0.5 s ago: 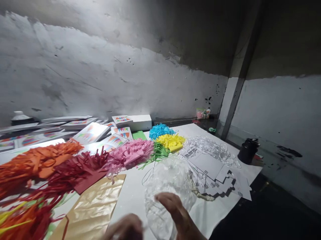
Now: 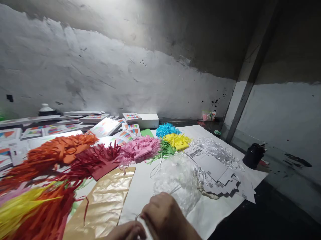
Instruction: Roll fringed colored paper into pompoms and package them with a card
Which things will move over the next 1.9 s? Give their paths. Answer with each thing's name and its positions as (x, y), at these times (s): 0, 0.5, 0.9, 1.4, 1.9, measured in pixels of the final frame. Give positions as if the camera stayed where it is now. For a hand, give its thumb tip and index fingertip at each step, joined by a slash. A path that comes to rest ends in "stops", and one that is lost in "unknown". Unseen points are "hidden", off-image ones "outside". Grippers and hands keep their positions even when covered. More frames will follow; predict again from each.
white string: (142, 220) (145, 217) (172, 176) (143, 206) (123, 197)
right hand: (146, 218)/(147, 218) (149, 213)/(149, 220) (196, 184)/(196, 193) (151, 193)/(150, 201) (135, 178)/(137, 181)

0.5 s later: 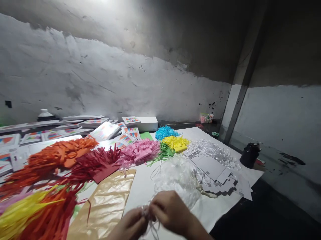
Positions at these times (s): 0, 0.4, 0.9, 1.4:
white string: (147, 212) (172, 175) (145, 202) (126, 195)
left hand: (149, 211)/(149, 213) (150, 166)/(146, 169) outside/(163, 216) outside/(61, 239)
right hand: (151, 209)/(151, 215) (194, 182)/(194, 190) (152, 190)/(151, 198) (137, 177)/(139, 181)

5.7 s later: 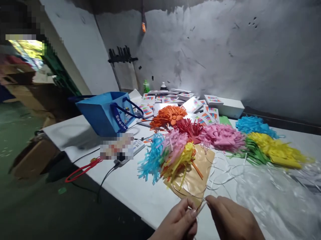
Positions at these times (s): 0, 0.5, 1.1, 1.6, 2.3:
white string: (202, 205) outside (227, 236) (245, 213) (261, 202)
left hand: (197, 210)/(195, 215) outside outside (216, 211)/(207, 217) (234, 211)/(224, 173)
right hand: (217, 213)/(209, 206) outside outside/(226, 232) (287, 206)/(279, 204) (290, 188)/(281, 190)

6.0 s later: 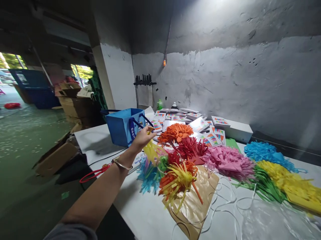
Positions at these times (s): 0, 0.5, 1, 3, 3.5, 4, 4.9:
green and yellow paper tassel bunch: (153, 155) (160, 151) (183, 202) outside outside outside outside
left hand: (159, 135)/(158, 134) (163, 141)/(163, 141) (181, 185)/(180, 189) outside outside outside outside

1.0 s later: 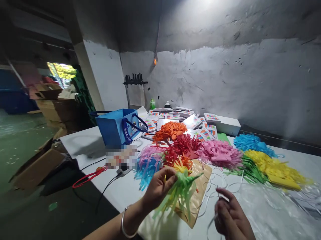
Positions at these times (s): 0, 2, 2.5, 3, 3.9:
green and yellow paper tassel bunch: (180, 190) outside outside outside outside
left hand: (177, 175)/(176, 180) (206, 222)/(199, 223) (206, 225)/(200, 226) (205, 232)/(207, 237) (209, 221)/(208, 229)

